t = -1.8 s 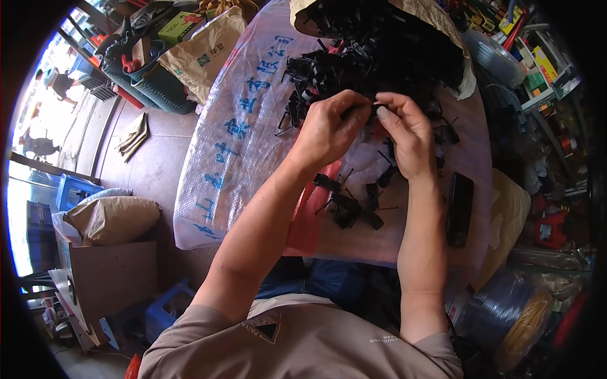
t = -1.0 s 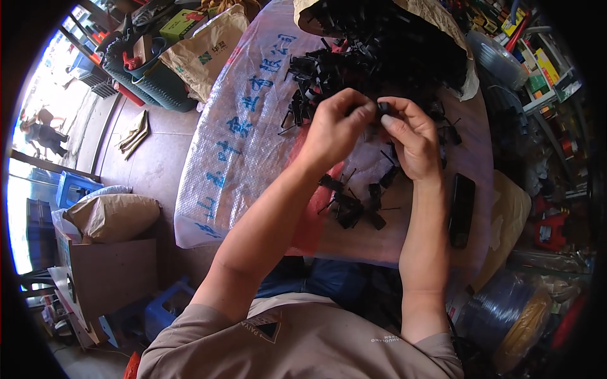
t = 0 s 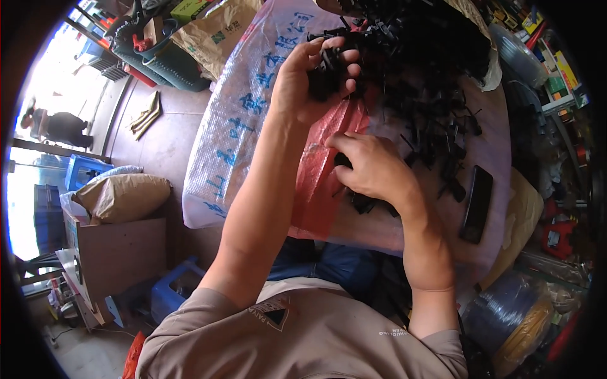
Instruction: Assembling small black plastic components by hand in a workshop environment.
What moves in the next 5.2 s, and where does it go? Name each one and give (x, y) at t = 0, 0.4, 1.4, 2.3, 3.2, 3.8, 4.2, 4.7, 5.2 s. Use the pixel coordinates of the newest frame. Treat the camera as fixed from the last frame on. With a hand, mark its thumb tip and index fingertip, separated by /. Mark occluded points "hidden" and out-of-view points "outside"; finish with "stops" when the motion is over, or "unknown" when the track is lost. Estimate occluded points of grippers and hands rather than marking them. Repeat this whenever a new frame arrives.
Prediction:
small black plastic part: (342, 160) (411, 94) (400, 91) (398, 102) hidden hidden hidden hidden hidden
small black plastic part: hidden hidden hidden hidden (407, 105) (395, 86) (405, 104) (396, 89) (398, 90)
handful of black plastic pieces: (325, 76) (358, 102) hidden (370, 101) (334, 81) (346, 99) (353, 103) (362, 109) (370, 115)
left hand: (317, 43)/(339, 42) (374, 83)/(375, 77) (390, 92)/(389, 88) (392, 110)/(389, 96) (322, 43)/(340, 49) (367, 73)/(372, 66) (405, 110)/(403, 90) (390, 92)/(387, 87) (385, 80)/(390, 90)
right hand: (345, 162)/(339, 141) (423, 83)/(419, 84) (407, 94)/(401, 85) (405, 107)/(401, 111) (403, 107)/(405, 92) (413, 84)/(403, 85) (417, 85)/(414, 101) (406, 91)/(399, 86) (407, 93)/(401, 86)

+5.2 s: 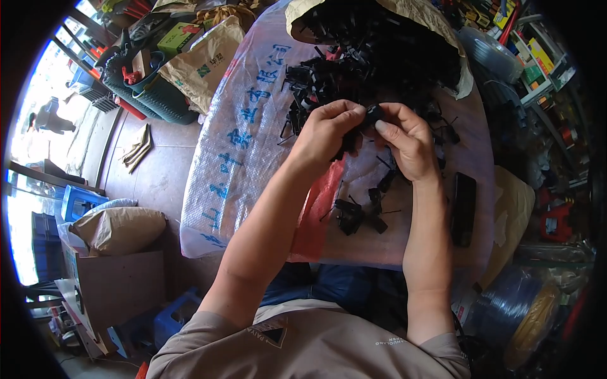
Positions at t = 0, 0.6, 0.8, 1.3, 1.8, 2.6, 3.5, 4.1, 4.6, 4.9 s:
small black plastic part: hidden hidden hidden (391, 134) (393, 128) (364, 118) (376, 114) (356, 99) (373, 127) hidden
handful of black plastic pieces: (349, 141) (348, 129) (353, 127) (318, 119) (323, 128) (345, 140) (341, 139) (337, 138) (328, 131) (322, 126)
left hand: (360, 107)/(365, 116) (369, 135)/(367, 123) (367, 135)/(363, 123) (318, 87)/(324, 83) (332, 101)/(341, 98) (357, 106)/(350, 104) (373, 122)/(370, 116) (345, 103)/(353, 95) (369, 138)/(365, 120) (329, 96)/(343, 96)
right hand: (381, 116)/(376, 110) (382, 130)/(375, 130) (376, 132)/(369, 131) (390, 129)/(390, 118) (404, 110)/(402, 112) (380, 114)/(376, 111) (384, 117)/(378, 110) (376, 130)/(374, 123) (377, 131)/(376, 136) (361, 130)/(359, 125)

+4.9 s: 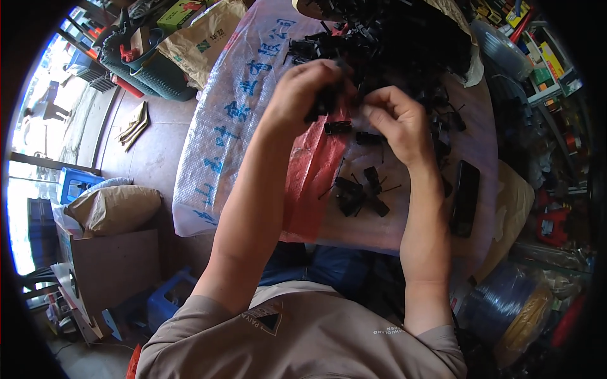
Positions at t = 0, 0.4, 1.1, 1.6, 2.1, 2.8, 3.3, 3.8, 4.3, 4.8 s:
small black plastic part: (369, 138) (369, 138) (369, 138) (369, 138) (369, 138) (369, 138) (369, 138) (369, 138) (397, 123) (395, 96)
small black plastic part: hidden hidden (385, 111) (380, 96) (399, 94) (384, 98) (390, 103) (388, 102) hidden hidden
handful of black plastic pieces: (324, 100) (317, 90) (187, 63) hidden hidden hidden hidden hidden hidden hidden
left hand: (334, 70)/(349, 71) (311, 58)/(331, 58) (182, 35)/(184, 35) (356, 106)/(357, 79) (391, 104)/(391, 90) (376, 100)/(373, 98) (385, 110)/(384, 102) (386, 111)/(386, 102) (356, 88)/(367, 81) (387, 101)/(381, 95)
right hand: (365, 108)/(364, 103) (379, 98)/(380, 85) (379, 110)/(375, 95) (401, 84)/(392, 92) (415, 79)/(402, 81) (391, 98)/(384, 94) (397, 101)/(394, 95) (395, 106)/(390, 108) (395, 129)/(408, 118) (409, 92)/(403, 91)

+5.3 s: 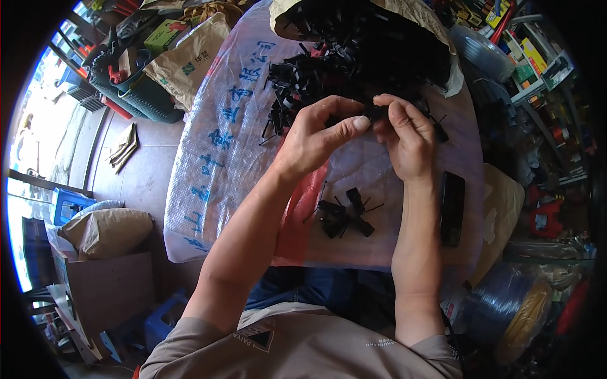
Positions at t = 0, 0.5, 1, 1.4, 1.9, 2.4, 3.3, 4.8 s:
small black plastic part: (374, 113) (361, 113) (365, 116) (364, 129) hidden hidden hidden hidden
small black plastic part: hidden hidden hidden hidden (356, 131) (375, 120) (360, 116) hidden
handful of black plastic pieces: hidden hidden hidden hidden (307, 113) (334, 118) (335, 121) (322, 123)
left hand: (366, 122)/(359, 111) (354, 121)/(352, 116) (356, 114)/(351, 116) (360, 137)/(358, 126) (308, 90)/(324, 87) (357, 128)/(354, 107) (354, 119)/(353, 115) (325, 99)/(341, 95)
right hand: (399, 104)/(380, 97) (368, 116)/(361, 105) (373, 118)/(364, 113) (370, 132)/(368, 135) (356, 134)/(354, 119) (389, 101)/(385, 110) (369, 117)/(361, 111) (364, 120)/(368, 104)

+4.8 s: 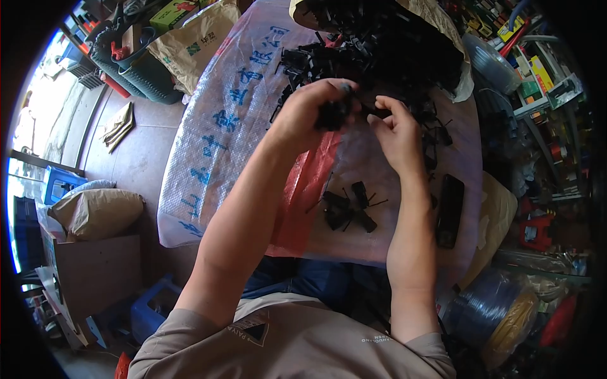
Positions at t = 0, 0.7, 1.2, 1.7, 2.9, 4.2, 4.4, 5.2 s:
small black plastic part: hidden (348, 164) (348, 164) (348, 164) (352, 147) (386, 115) (378, 112) (382, 102)
handful of black plastic pieces: (333, 114) (334, 130) (348, 113) (354, 119) (312, 103) (207, 57) hidden hidden
left hand: (338, 91)/(354, 88) (365, 113)/(360, 106) (380, 116)/(371, 103) (373, 116)/(371, 111) (313, 74)/(326, 70) (181, 29)/(200, 32) (181, 54)/(176, 58) (387, 117)/(382, 101)
right hand: (373, 116)/(378, 100) (405, 104)/(399, 100) (394, 104)/(386, 95) (386, 114)/(380, 104) (348, 149)/(353, 136) (408, 102)/(401, 98) (399, 101)/(392, 97) (400, 106)/(391, 96)

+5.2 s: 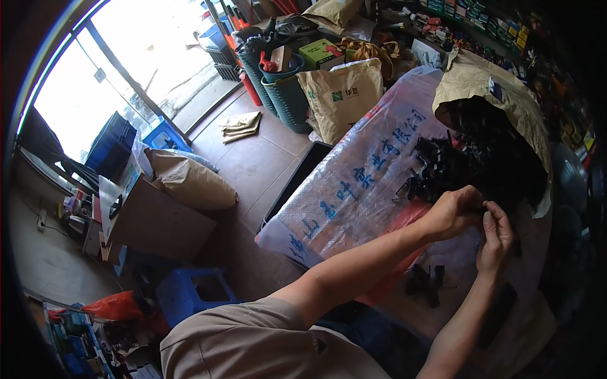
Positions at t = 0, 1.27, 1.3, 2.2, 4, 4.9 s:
small black plastic part: (482, 208) (470, 227) (469, 228) hidden hidden hidden
left hand: (481, 221)/(482, 206) (464, 235)/(468, 225) (462, 236)/(467, 226) (471, 226)/(475, 203) (466, 224)/(469, 211) (400, 134)/(404, 140)
right hand: (493, 214)/(489, 204) (472, 232)/(469, 235) (471, 234)/(467, 236) (490, 208)/(487, 221) (473, 224)/(469, 224) (450, 246)/(467, 229)

